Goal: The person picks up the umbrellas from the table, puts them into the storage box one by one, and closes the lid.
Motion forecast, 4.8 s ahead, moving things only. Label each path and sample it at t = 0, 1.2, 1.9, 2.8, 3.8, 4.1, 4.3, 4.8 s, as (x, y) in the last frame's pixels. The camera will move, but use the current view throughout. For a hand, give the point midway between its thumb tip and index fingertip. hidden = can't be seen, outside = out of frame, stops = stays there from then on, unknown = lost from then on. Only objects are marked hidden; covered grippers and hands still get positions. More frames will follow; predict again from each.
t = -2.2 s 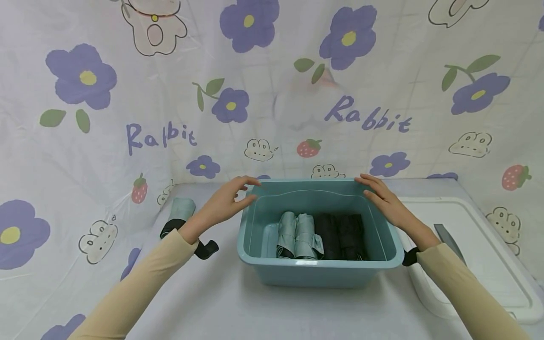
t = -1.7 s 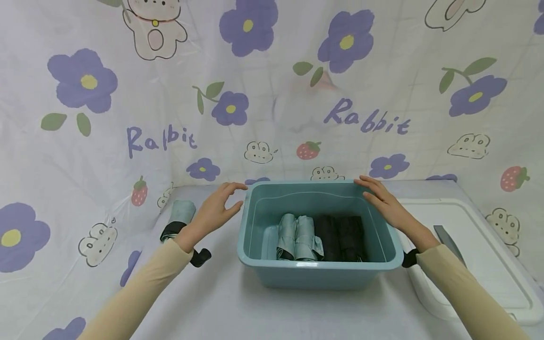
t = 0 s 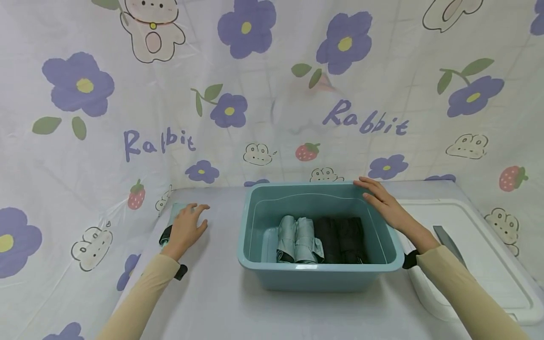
light blue folded umbrella with black band: (173, 221) (179, 222) (180, 222) (191, 226) (205, 230) (211, 230) (214, 229) (220, 226)
left hand: (218, 210) (204, 215) (205, 216) (213, 211) (226, 209) (231, 208) (233, 207) (238, 205)

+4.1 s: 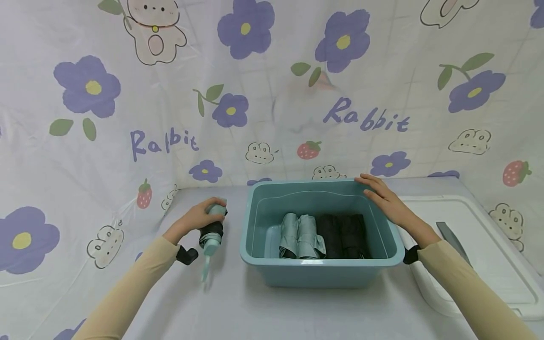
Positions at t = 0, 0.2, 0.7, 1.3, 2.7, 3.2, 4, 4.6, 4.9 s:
light blue folded umbrella with black band: (213, 227) (216, 226) (221, 222) (228, 219) (243, 206) (256, 209) (267, 217) (264, 215) (266, 220)
left hand: (233, 207) (236, 205) (241, 203) (247, 199) (260, 185) (274, 187) (285, 194) (281, 197) (283, 200)

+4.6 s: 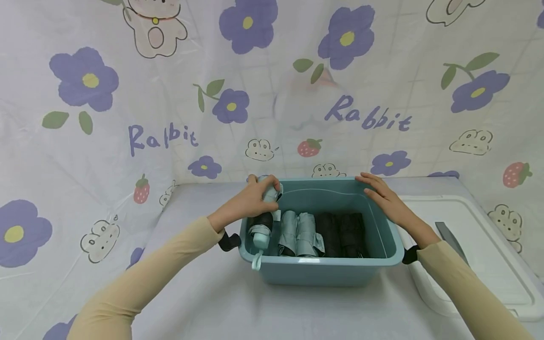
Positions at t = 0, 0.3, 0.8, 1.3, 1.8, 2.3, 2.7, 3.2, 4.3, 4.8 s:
light blue folded umbrella with black band: (264, 213) (265, 218) (268, 222) (269, 227) (269, 232) stops
left hand: (282, 196) (284, 199) (287, 201) (290, 205) (291, 211) (289, 214) (286, 215) (285, 212) (291, 205) (272, 190)

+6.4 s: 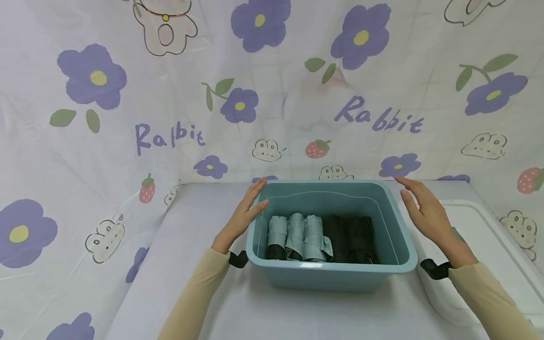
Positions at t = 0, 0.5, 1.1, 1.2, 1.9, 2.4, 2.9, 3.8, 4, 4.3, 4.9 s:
white box lid with gray handle: (470, 256) (470, 256) (470, 256) (470, 256) (470, 256) (472, 253) (475, 242) (481, 211) (481, 210) (479, 210) (472, 209)
right hand: (391, 184) (412, 207) (432, 226) (434, 229) (446, 240) (452, 239) (453, 229) (463, 204) (463, 203) (461, 201) (456, 202)

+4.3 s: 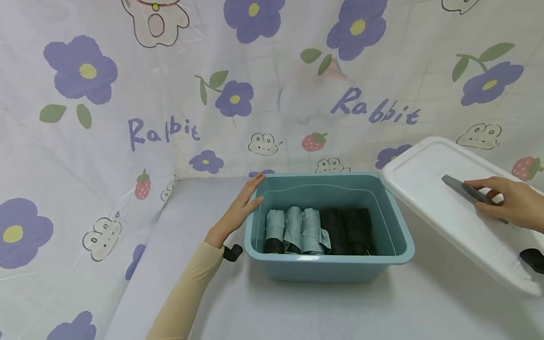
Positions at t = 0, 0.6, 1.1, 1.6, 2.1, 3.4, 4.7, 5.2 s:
white box lid with gray handle: (474, 201) (468, 200) (454, 201) (437, 201) (419, 202) (363, 203) (325, 211) (325, 212)
right hand: (457, 192) (451, 193) (438, 197) (420, 197) (403, 199) (353, 200) (320, 206) (360, 194)

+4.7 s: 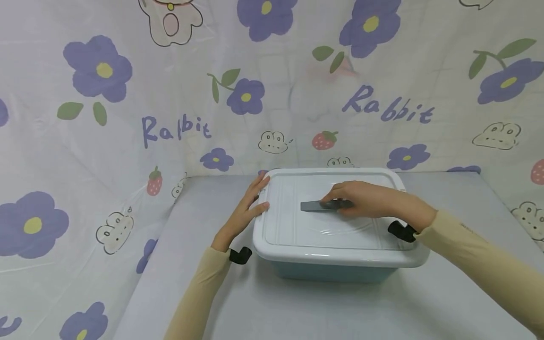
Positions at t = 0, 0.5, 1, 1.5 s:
right hand: (330, 205) (371, 193) (383, 188) unknown

